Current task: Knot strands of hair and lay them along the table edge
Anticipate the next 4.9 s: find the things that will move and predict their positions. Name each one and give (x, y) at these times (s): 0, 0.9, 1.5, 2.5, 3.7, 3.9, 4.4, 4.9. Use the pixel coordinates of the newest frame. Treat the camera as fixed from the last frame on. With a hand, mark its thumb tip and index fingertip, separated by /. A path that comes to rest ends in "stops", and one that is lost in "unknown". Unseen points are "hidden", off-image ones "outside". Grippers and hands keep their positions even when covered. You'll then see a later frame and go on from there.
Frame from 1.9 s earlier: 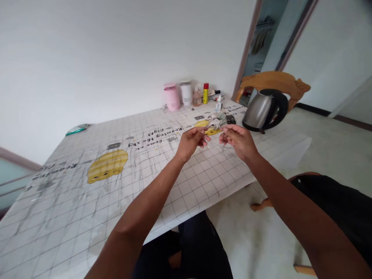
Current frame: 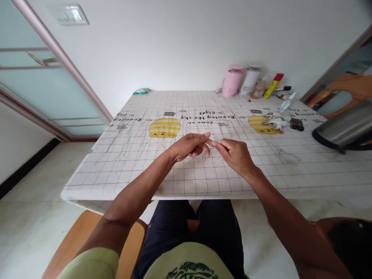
thin dark hair strand: (208, 141) (205, 158) (207, 158) hidden hidden hidden hidden hidden
left hand: (212, 135)/(214, 148) (200, 148)/(200, 151) (201, 151)/(203, 154) (166, 120)/(170, 127) (174, 125)/(176, 130) (174, 125)/(175, 130) (176, 127)/(176, 130) (177, 128)/(177, 131)
right hand: (214, 143)/(229, 154) (211, 160)/(212, 168) (208, 168)/(209, 170) (228, 140)/(227, 144) (240, 143)/(241, 147) (267, 143)/(265, 146) (294, 155)/(289, 154) (305, 149)/(300, 149)

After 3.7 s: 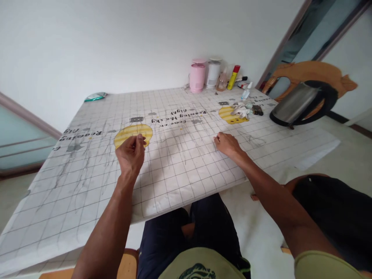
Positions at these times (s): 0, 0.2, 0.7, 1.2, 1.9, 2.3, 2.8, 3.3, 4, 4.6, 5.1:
thin dark hair strand: hidden hidden hidden (259, 135) (251, 137) (247, 137) (221, 134) (185, 142) (177, 142) stops
left hand: (140, 135)/(144, 140) (140, 136)/(144, 140) (143, 137)/(145, 140) (144, 138)/(147, 141) (147, 140)/(148, 142) (148, 139)/(149, 142) (179, 144)/(178, 139) (183, 143)/(184, 147) (173, 138)/(177, 145) (176, 140)/(174, 152) (178, 141)/(176, 155)
right hand: (214, 138)/(216, 141) (237, 133)/(236, 136) (259, 139)/(256, 139) (267, 132)/(263, 133) unknown

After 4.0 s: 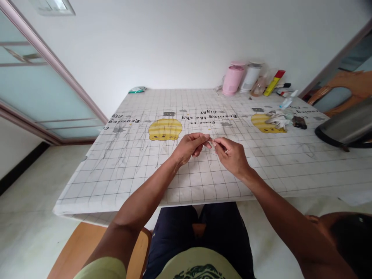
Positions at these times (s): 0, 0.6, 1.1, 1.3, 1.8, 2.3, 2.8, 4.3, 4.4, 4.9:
thin dark hair strand: (212, 140) (213, 141) (213, 143) (215, 141) (212, 144) (212, 151) (210, 154) (215, 154) (216, 153) (213, 154)
left hand: (211, 135)/(211, 143) (214, 137)/(208, 148) (215, 139)/(209, 152) (208, 130)/(213, 144) (213, 143)/(213, 144) (211, 140)/(210, 142) (208, 145)/(208, 146) (207, 140)/(206, 142) stops
right hand: (214, 144)/(213, 148) (217, 144)/(216, 153) (217, 145)/(217, 155) (220, 144)/(218, 152) (214, 147)/(214, 152) (226, 149)/(220, 157) (220, 161)/(215, 165) (233, 159)/(231, 171) (228, 166)/(228, 168) (231, 170)/(224, 166)

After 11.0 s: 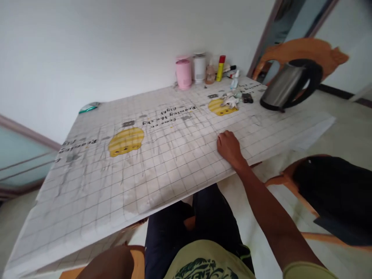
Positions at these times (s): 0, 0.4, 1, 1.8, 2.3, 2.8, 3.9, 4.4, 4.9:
thin dark hair strand: (256, 120) (259, 120) (264, 119) (237, 127) (231, 134) (237, 131) (182, 145) (173, 154) (169, 176)
right hand: (220, 139)/(218, 142) (251, 125)/(250, 124) (265, 119)/(264, 120) (245, 118)/(248, 123) (237, 125)/(238, 127) (254, 120)/(256, 121) (189, 136)/(186, 142) (183, 155)/(179, 157) (185, 171)/(181, 172)

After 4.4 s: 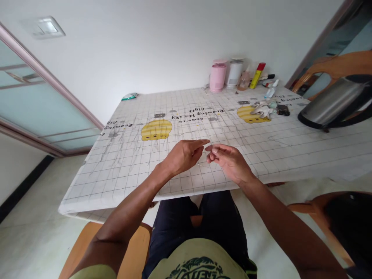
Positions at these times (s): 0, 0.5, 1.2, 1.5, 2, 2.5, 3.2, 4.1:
thin dark hair strand: (208, 145) (202, 163) (194, 174) (195, 173) (198, 172) (203, 169) (221, 166) hidden
left hand: (202, 148)/(211, 143) (203, 155)/(203, 158) (195, 159)/(193, 165) (193, 163)/(190, 169) (194, 164)/(191, 168) (199, 161)/(197, 166) (212, 147)/(211, 158) (208, 153)/(202, 162)
right hand: (213, 150)/(207, 151) (210, 165)/(206, 165) (210, 181)/(208, 187) (202, 184)/(204, 189) (205, 180)/(203, 183) (210, 180)/(207, 181) (234, 178)/(227, 175) (259, 133)/(255, 135)

